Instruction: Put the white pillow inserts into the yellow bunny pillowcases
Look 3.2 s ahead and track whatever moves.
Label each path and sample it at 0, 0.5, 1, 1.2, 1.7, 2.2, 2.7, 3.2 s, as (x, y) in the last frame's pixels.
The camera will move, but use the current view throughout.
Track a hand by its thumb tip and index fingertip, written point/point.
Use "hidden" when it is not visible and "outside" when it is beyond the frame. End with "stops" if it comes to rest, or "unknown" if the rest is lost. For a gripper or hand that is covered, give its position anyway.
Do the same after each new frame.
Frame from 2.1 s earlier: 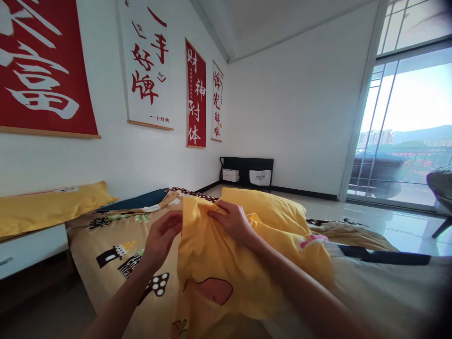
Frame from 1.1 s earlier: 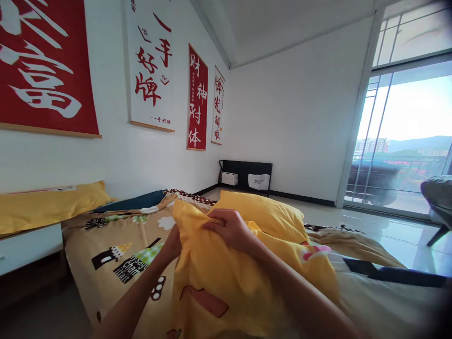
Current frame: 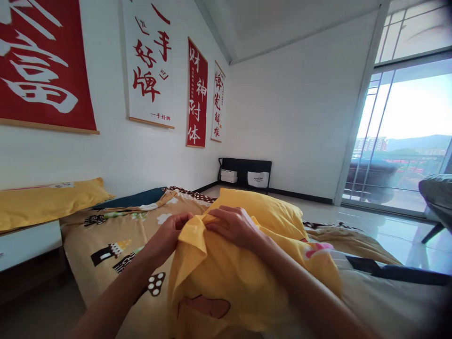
yellow bunny pillowcase: (244, 275) (229, 260) (227, 258) (231, 265) (232, 270) (232, 274) (235, 268) (225, 261)
left hand: (201, 233)/(199, 226) (178, 206)/(178, 207) (184, 206)/(187, 206) (191, 210)/(193, 210) (201, 224)/(203, 217) (199, 220)/(197, 227) (200, 226)/(201, 215) (197, 216)/(194, 209)
right hand: (204, 225)/(205, 220) (232, 208)/(242, 219) (239, 202)/(241, 207) (226, 208)/(226, 210) (200, 216)/(197, 220) (203, 215)/(209, 223) (200, 202)/(202, 209) (210, 213)/(209, 207)

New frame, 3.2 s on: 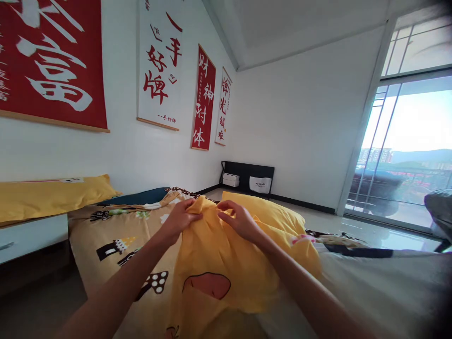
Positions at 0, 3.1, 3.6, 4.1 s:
yellow bunny pillowcase: (233, 262) (249, 252) (240, 257) (238, 245)
white pillow insert: (371, 292) (371, 292) (340, 292) (327, 293)
left hand: (207, 216)/(204, 210) (191, 181)/(187, 186) (204, 208)/(196, 210) (216, 203)/(213, 204)

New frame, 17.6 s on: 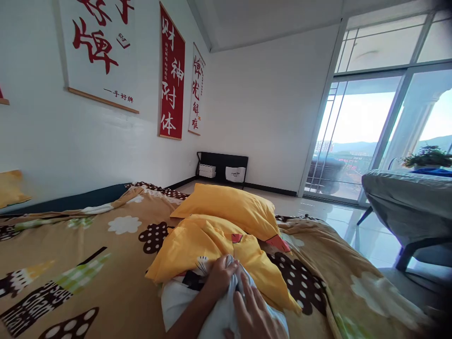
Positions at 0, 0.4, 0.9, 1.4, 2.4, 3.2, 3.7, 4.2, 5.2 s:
yellow bunny pillowcase: (215, 247) (220, 243) (220, 243) (222, 244) (226, 238) (231, 232) (233, 248) (228, 240) (214, 250)
white pillow insert: (222, 311) (212, 303) (203, 302) (202, 306) (226, 294) (245, 306) (259, 314) (228, 303) (211, 294)
left hand: (238, 262)/(235, 269) (206, 260)/(210, 264) (205, 258)/(207, 256) (201, 249)/(208, 245) (203, 241)/(205, 240) (212, 253)/(214, 251) (243, 291)/(242, 305) (214, 257)/(220, 234) (201, 256)/(214, 249)
right hand: (236, 323)/(229, 294) (239, 321)/(216, 279) (232, 314)/(215, 276) (229, 310)/(211, 273) (253, 270)/(242, 253) unknown

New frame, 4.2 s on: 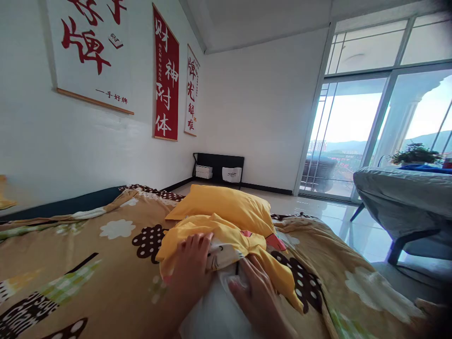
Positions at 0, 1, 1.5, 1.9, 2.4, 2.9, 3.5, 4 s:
yellow bunny pillowcase: (222, 241) (208, 251) (203, 238) (206, 250) (222, 233) (218, 238) (227, 234) (222, 231)
white pillow insert: (222, 306) (205, 298) (196, 294) (196, 316) (232, 286) (233, 288) (234, 291) (227, 281)
left hand: (208, 259)/(214, 236) (195, 259)/(208, 251) (174, 249)/(184, 234) (201, 263)/(202, 264) (204, 256)/(211, 240) (201, 252)/(205, 249) (220, 264)/(223, 263) (190, 247)/(196, 241)

